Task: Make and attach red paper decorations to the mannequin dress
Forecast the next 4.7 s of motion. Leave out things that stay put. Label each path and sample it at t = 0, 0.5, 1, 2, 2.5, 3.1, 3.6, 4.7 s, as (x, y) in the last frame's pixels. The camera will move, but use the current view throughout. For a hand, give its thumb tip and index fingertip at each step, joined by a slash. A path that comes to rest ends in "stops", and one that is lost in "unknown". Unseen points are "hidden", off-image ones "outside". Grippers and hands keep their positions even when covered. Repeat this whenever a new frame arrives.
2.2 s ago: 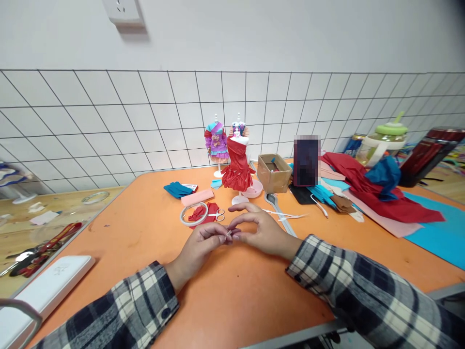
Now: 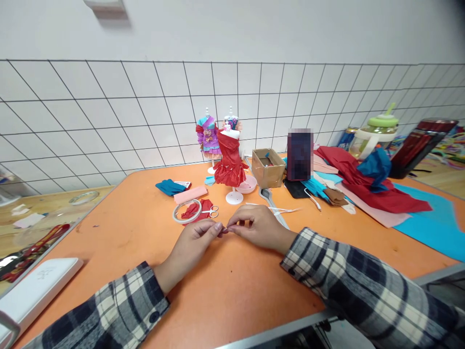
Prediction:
white tape roll: (187, 210) (187, 210) (187, 210) (187, 210) (186, 212) (184, 201) (184, 209) (176, 206)
red paper strip: (204, 207) (204, 207) (204, 207) (204, 207) (204, 207) (200, 223) (209, 219) (246, 215)
crumpled red paper scraps: (190, 211) (190, 211) (190, 211) (190, 211) (190, 211) (190, 211) (190, 211) (199, 236)
left hand: (223, 225)/(227, 233) (222, 223)/(224, 224) (225, 229)/(227, 232) (209, 223)/(212, 220) (185, 225)/(188, 219) (182, 211)/(183, 212) (193, 218)/(195, 219) (190, 235)/(196, 231)
right hand: (230, 227)/(229, 228) (262, 207)/(261, 207) (271, 210)/(274, 210) (270, 197)/(274, 196) (202, 231)/(206, 224) (205, 211)/(204, 212) (210, 200)/(210, 202) (218, 243)/(211, 238)

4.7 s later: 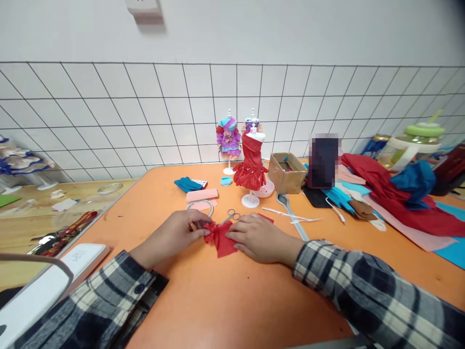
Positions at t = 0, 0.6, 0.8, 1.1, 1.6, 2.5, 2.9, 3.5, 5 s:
small metal scissors: (233, 215) (230, 207) (228, 206) (225, 212) stops
red paper strip: (264, 219) (264, 219) (264, 219) (264, 219) (264, 219) (283, 227) (255, 237) (252, 226) (251, 221)
crumpled red paper scraps: (219, 237) (221, 220) (219, 212) stops
left hand: (208, 233)/(213, 230) (218, 231)/(219, 232) (217, 226)/(218, 224) (217, 225)/(217, 219) (216, 219)/(216, 216) (215, 216)/(217, 209) (247, 254)/(255, 252) (256, 246)/(253, 241) (259, 248)/(252, 235)
right hand: (235, 245)/(228, 239) (235, 210)/(236, 209) (233, 211)/(233, 208) (233, 211)/(231, 209) (235, 214)/(233, 215) (274, 216)/(281, 217) (262, 242)/(256, 237) (260, 243)/(258, 245) (259, 237)/(255, 239)

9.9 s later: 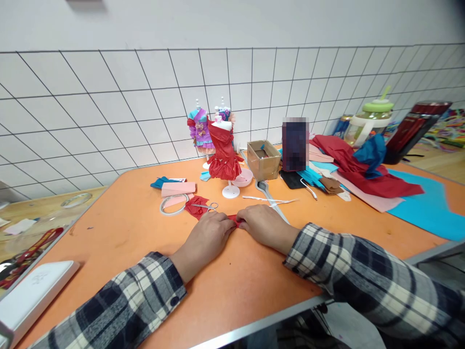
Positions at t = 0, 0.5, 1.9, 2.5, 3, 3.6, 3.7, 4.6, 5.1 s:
red paper strip: (235, 220) (236, 222) (226, 222) (229, 214) (229, 207) (225, 215) (226, 215) (171, 217) (135, 223)
left hand: (233, 226)/(235, 229) (233, 226)/(236, 227) (226, 213)/(222, 224) (232, 221)/(219, 199) (212, 206)/(208, 193) (231, 216)/(229, 218) (231, 216)/(228, 218) (175, 210)/(176, 205) (145, 210)/(150, 211)
right hand: (240, 223)/(242, 225) (240, 224)/(241, 225) (238, 221)/(241, 223) (240, 215)/(241, 216) (237, 215)/(236, 216) (230, 217)/(232, 212) (232, 214)/(234, 213) (248, 197)/(245, 198) (213, 207)/(215, 209)

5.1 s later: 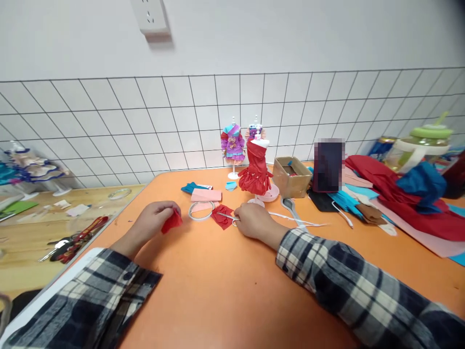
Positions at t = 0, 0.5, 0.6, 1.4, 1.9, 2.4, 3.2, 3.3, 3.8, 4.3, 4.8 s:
white tape roll: (201, 210) (202, 199) (206, 208) (219, 214) stops
small metal scissors: (231, 218) (232, 217) (234, 217) (251, 226) (260, 220) (260, 221) (252, 255) (250, 253) (250, 251) (250, 248) (250, 245)
red paper strip: (171, 222) (187, 219) (191, 228) (207, 230) (234, 233) (238, 247) (227, 237) (224, 234) stops
left hand: (181, 211)/(184, 213) (197, 214)/(199, 211) (201, 219)/(203, 218) (209, 223)/(211, 204) (235, 229)/(231, 208) (242, 235)/(245, 231) (235, 233)/(234, 232) (233, 228)/(233, 227) (236, 227)/(232, 230) (237, 229)/(235, 229) (236, 230)/(236, 232)
right hand: (239, 218)/(240, 219) (243, 220)/(239, 222) (242, 220)/(239, 220) (259, 233)/(254, 234) (247, 228)/(252, 228) (244, 239)/(253, 228) (242, 267)/(250, 265) (241, 268)/(250, 264) (241, 267)/(249, 265) (241, 260)/(250, 265) (241, 261)/(252, 267)

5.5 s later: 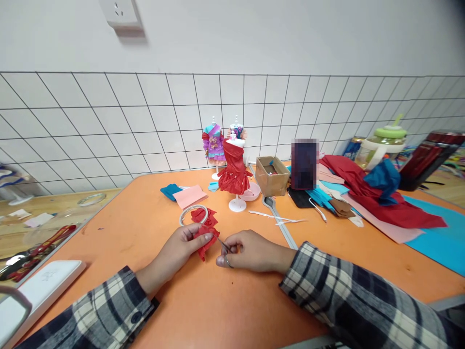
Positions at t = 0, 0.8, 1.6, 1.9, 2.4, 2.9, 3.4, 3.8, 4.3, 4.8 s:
left hand: (215, 235)/(215, 238) (215, 236)/(213, 240) (217, 238)/(210, 246) (218, 238)/(209, 247) (218, 239)/(210, 248) (215, 235)/(212, 245) (217, 238)/(214, 251) (217, 238)/(212, 252) (216, 236)/(209, 250) (211, 237)/(214, 219)
right hand: (217, 264)/(230, 264) (216, 264)/(230, 266) (216, 265)/(232, 265) (216, 264)/(229, 265) (216, 264)/(230, 266) (218, 262)/(229, 263) (216, 264)/(231, 265) (216, 265)/(230, 265) (216, 266)/(223, 265) (215, 269)/(217, 267)

